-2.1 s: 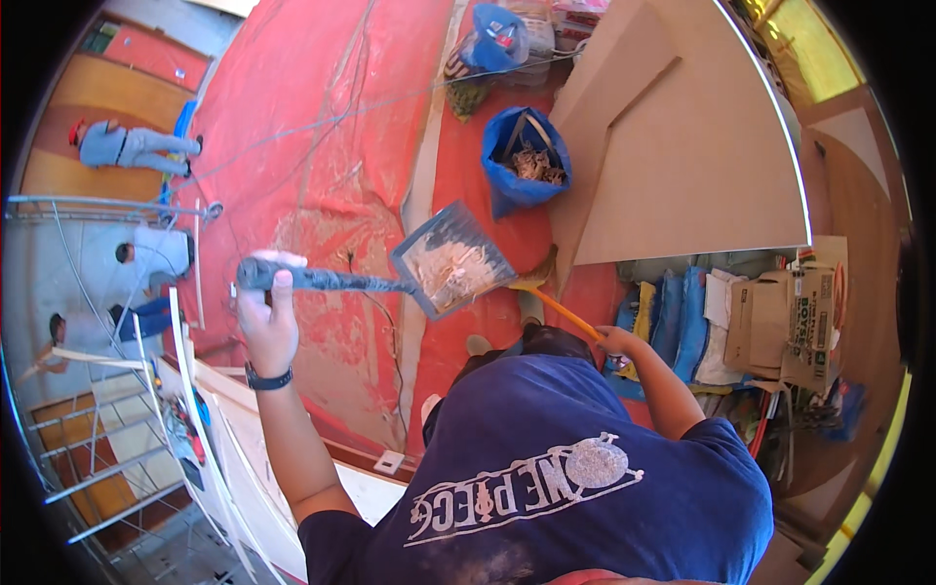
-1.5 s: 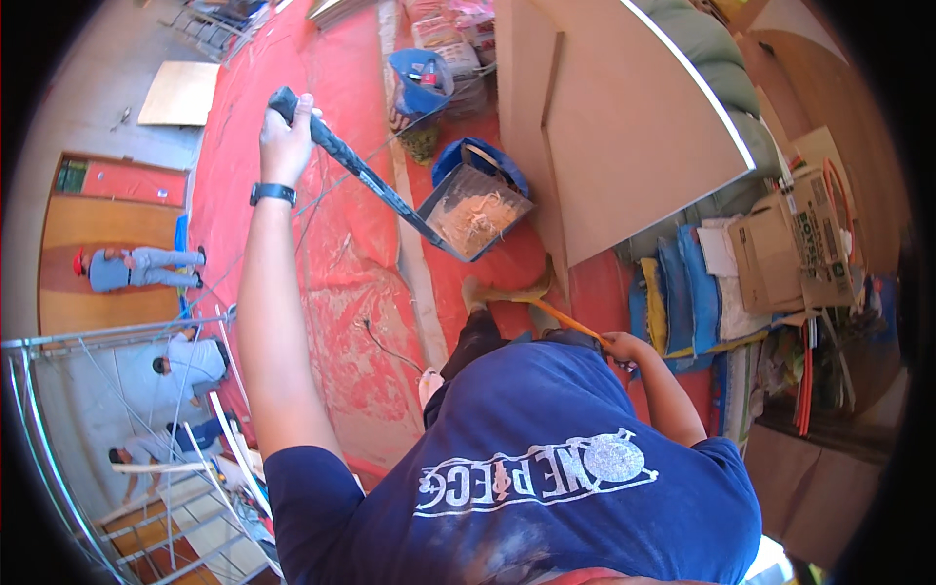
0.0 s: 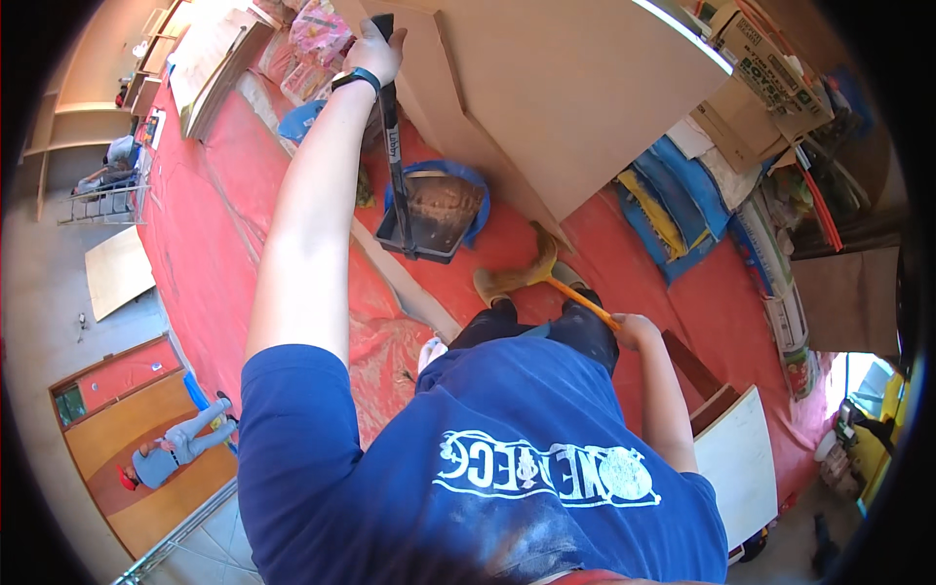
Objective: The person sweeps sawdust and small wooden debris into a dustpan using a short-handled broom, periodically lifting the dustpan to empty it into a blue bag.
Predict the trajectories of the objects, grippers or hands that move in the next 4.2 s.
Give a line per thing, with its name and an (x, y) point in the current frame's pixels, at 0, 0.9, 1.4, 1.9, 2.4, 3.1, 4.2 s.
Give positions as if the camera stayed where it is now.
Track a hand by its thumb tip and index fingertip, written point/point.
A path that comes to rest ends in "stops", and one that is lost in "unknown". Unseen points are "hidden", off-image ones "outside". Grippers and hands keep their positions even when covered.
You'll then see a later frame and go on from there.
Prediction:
black long-handled dustpan: (427, 216) (421, 238) (432, 347) (521, 419) (548, 421) (621, 368) (561, 355)
orange-handled straw broom: (562, 287) (553, 281) (530, 290) (550, 345) (521, 366) (527, 405) (386, 410)
left hand: (405, 28)/(360, 20) (251, 119)/(217, 128) (400, 533)/(398, 534) (549, 520)/(547, 527) (614, 523)/(616, 528) (667, 459)/(677, 458) (603, 397)/(608, 403)
right hand: (622, 331)/(613, 315) (623, 300)/(611, 287) (610, 266)/(594, 257) (603, 289)/(597, 286) (482, 322)/(481, 322) (503, 369)/(502, 367) (373, 374)/(372, 373)

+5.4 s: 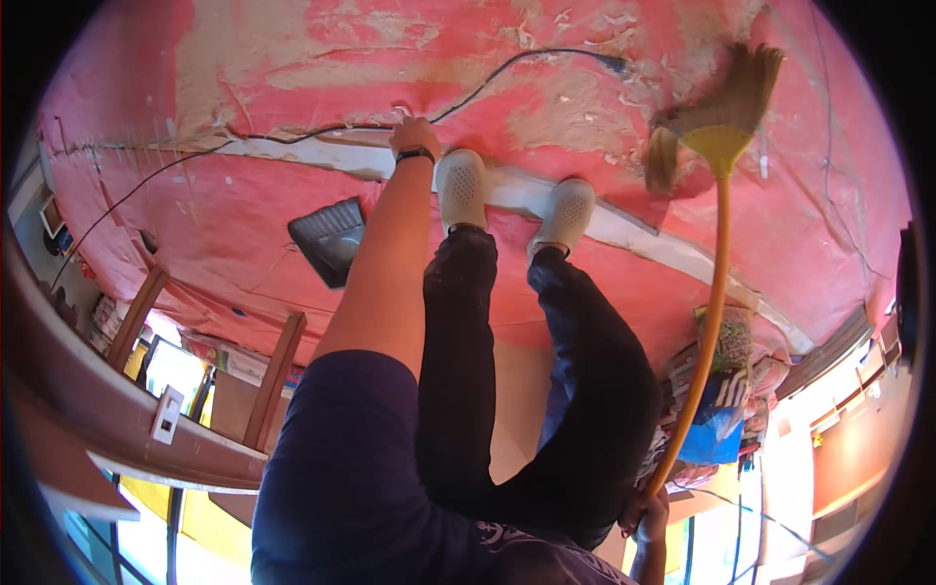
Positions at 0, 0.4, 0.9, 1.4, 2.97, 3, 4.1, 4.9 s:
black long-handled dustpan: (328, 241) (328, 241) (328, 241) (328, 241) (328, 241) (328, 241) (339, 258) (326, 292)
orange-handled straw broom: (722, 249) (724, 264) (751, 382) (713, 541) (215, 513) (200, 499) (227, 570) (642, 454)
black power cord with plug: (436, 120) (411, 136) (144, 581) outside (187, 465) stops
left hand: (428, 129)/(420, 125) (421, 142)/(416, 130) (230, 357)/(236, 342) (198, 512)/(195, 498) (217, 444)/(216, 438) (224, 456)/(221, 450) (326, 409)/(325, 407) (313, 433)/(312, 435)
right hand: (644, 489)/(643, 490) (640, 509)/(646, 503) (617, 539)/(622, 537) (635, 562)/(636, 565) (345, 573)/(339, 558) (313, 554)/(307, 539) outside (510, 456)/(541, 475)

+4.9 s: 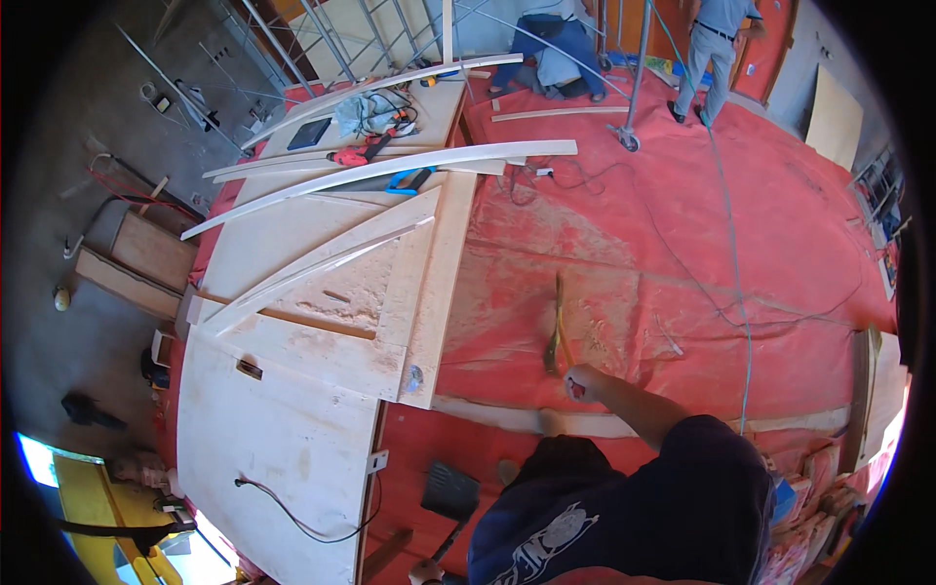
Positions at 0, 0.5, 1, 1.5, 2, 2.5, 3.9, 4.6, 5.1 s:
black long-handled dustpan: (450, 494) (448, 507) (456, 483) (457, 492) (456, 458) (458, 468) (459, 468) (459, 463) (460, 458)
orange-handled straw broom: (562, 336) (465, 393) (600, 339) (555, 365) (617, 365) (479, 375) (443, 382) (469, 359) (458, 354)
left hand: (431, 562)/(427, 566) (412, 562)/(414, 566) (413, 569)/(414, 569) (400, 543)/(394, 548) (403, 537)/(396, 540) (434, 530)/(422, 528) (447, 546)/(431, 546) (449, 546)/(433, 547) (379, 426)/(363, 419)
right hand: (563, 376)/(570, 376) (489, 393)/(492, 395) (623, 358)/(630, 358) (585, 397)/(589, 399) (631, 404)/(632, 403) (515, 411)/(511, 407) (460, 394)/(460, 396) (503, 408)/(501, 406) (485, 379)/(483, 381)

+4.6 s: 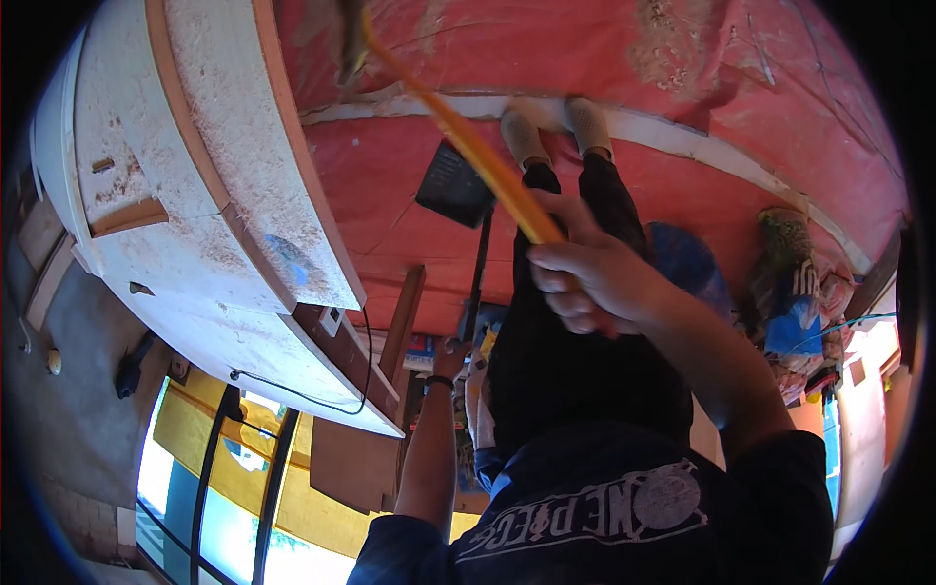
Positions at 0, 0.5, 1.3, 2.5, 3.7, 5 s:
orange-handled straw broom: (424, 97) (400, 62) (369, 53) (505, 80) outside outside
left hand: (471, 342)/(453, 335) (298, 339)/(269, 342) (240, 287)/(211, 272) (251, 295)/(216, 280) (249, 296)/(215, 280) (268, 267)/(229, 268)
right hand: (543, 258)/(532, 211) (477, 106)/(473, 105) (384, 77)/(394, 80) (605, 151)/(588, 129) (600, 36)/(592, 41) (670, 150)/(686, 156)

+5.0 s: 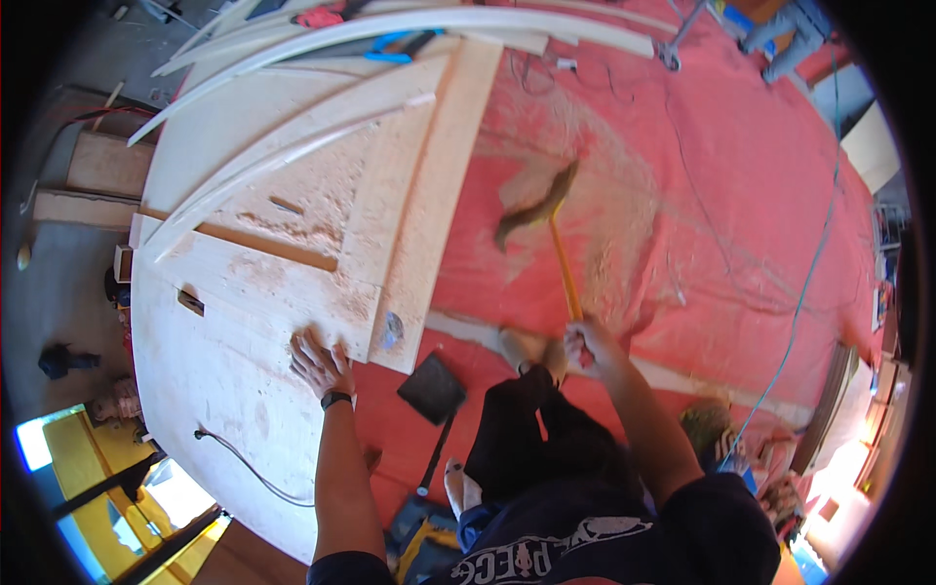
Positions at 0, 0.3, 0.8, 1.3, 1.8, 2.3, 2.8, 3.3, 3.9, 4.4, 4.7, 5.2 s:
orange-handled straw broom: (560, 249) (501, 260) (561, 298) (581, 274) (624, 264) (637, 255) (630, 290) (623, 321) (621, 323) (590, 333) (553, 309) (519, 244)
left hand: (336, 342)/(304, 330) (340, 332)/(308, 319) (348, 330)/(313, 318) (344, 330)/(313, 320) (171, 361)/(159, 369) unknown
right hand: (569, 323)/(577, 326) (544, 309)/(546, 311) (600, 358)/(603, 350) (622, 356)/(611, 334) (661, 311)/(649, 305) (667, 294)/(660, 296) (657, 324)/(649, 330) (641, 352)/(638, 353) (609, 387)/(614, 373) (602, 376)/(599, 377) (582, 377)/(578, 367) (579, 327)/(569, 316)

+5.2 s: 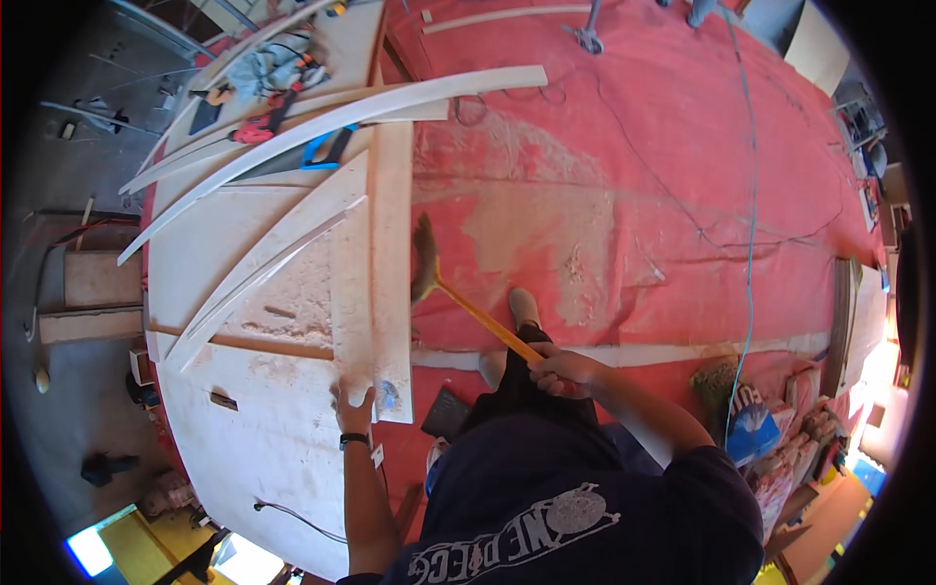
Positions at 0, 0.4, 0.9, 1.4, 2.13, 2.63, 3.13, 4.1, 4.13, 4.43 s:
orange-handled straw broom: (468, 307) (417, 249) (489, 228) (405, 236) (439, 249) (440, 198) (538, 219) (557, 239) (553, 240) (449, 298)
left hand: (375, 390)/(338, 378) (369, 409)/(335, 397) (371, 416)/(336, 404) (361, 415)/(326, 406) (366, 424)/(332, 414) (370, 415)/(335, 403) (377, 408)/(343, 393) (377, 392)/(343, 382) stops
right hand: (533, 362)/(527, 352) (435, 268)/(438, 268) (515, 286)/(515, 286) (417, 263)/(421, 264) (499, 305)/(493, 300) (471, 220)/(473, 225) (560, 273)/(567, 268) (577, 275)/(583, 276) (578, 282)/(585, 282) (499, 329)/(501, 330)

